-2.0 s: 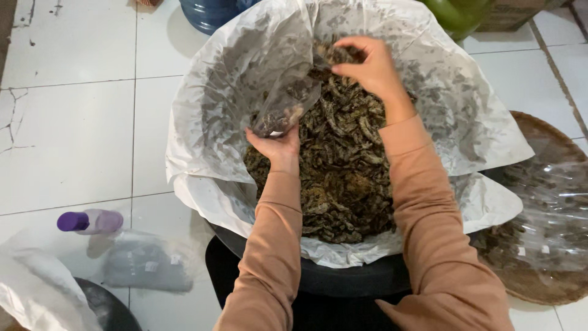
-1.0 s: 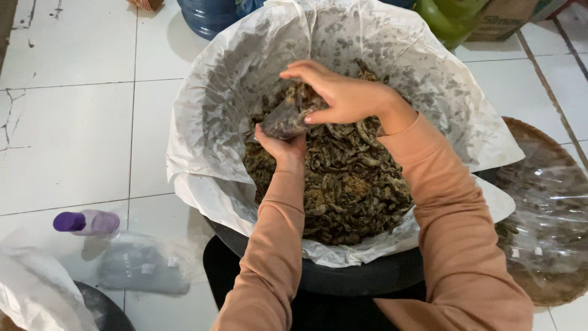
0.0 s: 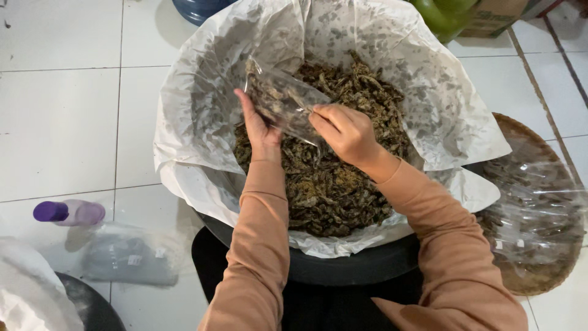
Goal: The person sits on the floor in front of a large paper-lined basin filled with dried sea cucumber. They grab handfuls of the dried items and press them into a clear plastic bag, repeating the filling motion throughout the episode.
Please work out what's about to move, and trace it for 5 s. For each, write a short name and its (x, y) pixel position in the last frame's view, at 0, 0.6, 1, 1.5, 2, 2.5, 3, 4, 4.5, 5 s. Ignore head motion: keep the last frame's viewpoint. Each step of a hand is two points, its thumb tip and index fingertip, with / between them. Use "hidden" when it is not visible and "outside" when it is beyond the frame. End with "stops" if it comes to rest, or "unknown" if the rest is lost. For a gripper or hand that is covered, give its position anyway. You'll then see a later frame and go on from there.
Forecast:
clear plastic bag of dried sea cucumber: (285, 101) (265, 98) (267, 104) (270, 97) (269, 96) (273, 93) (266, 94) (265, 84) (257, 94) (282, 92)
left hand: (242, 92)/(260, 81) (230, 102)/(241, 87) (229, 106)/(240, 94) (239, 101)/(252, 89) (231, 106)/(242, 93) (245, 98)/(258, 87) (228, 106)/(241, 89) (245, 94)/(260, 81) (231, 93)/(244, 83) (256, 91)/(268, 79)
right hand: (313, 117)/(312, 112) (305, 109)/(294, 100) (318, 87)/(315, 83) (308, 86)/(299, 84) (326, 98)/(322, 79) (294, 88)/(291, 85) (308, 120)/(284, 114) (289, 85)/(279, 65) (311, 98)/(311, 93) (340, 104)/(349, 107)

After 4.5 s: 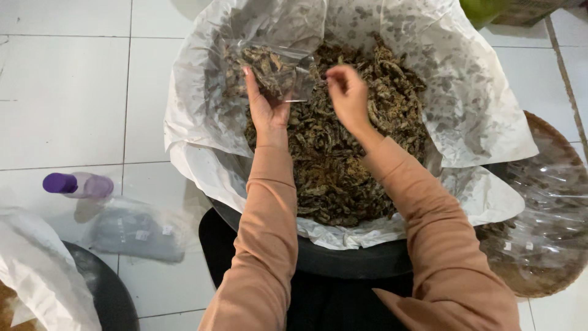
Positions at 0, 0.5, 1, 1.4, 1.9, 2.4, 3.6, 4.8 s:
clear plastic bag of dried sea cucumber: (273, 74) (298, 72) (354, 90) (442, 172) (525, 302) (523, 270) (548, 273) (548, 273)
empty clear plastic bag: hidden hidden hidden hidden hidden hidden (240, 99) (306, 77)
left hand: (245, 71)/(259, 61) (271, 70)/(284, 58) (337, 94)/(362, 90) (404, 197)/(406, 177) (261, 146)/(254, 125) (121, 194)/(114, 189) (240, 125)/(215, 132) (270, 62)/(261, 49)
right hand: (328, 81)/(328, 76) (361, 90)/(370, 94) (359, 145)/(362, 123) (450, 225)/(490, 202) (543, 312)/(562, 305) (551, 258)/(560, 256) (378, 129)/(373, 125) (320, 123)/(314, 95)

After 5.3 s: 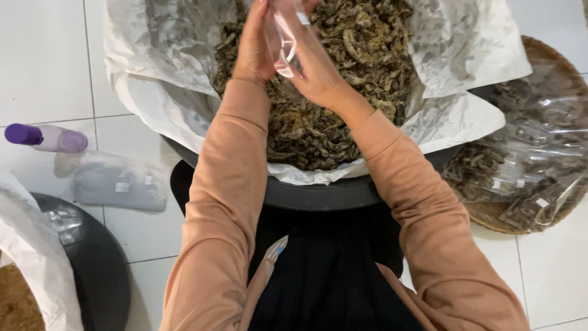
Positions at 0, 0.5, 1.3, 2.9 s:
empty clear plastic bag: (287, 32) (234, 42) (262, 3) outside
left hand: (261, 1)/outside outside (203, 8)/(235, 3) (216, 3)/(238, 3)
right hand: (275, 62)/(279, 13) (264, 66)/(242, 47) (282, 161)/(261, 147) outside

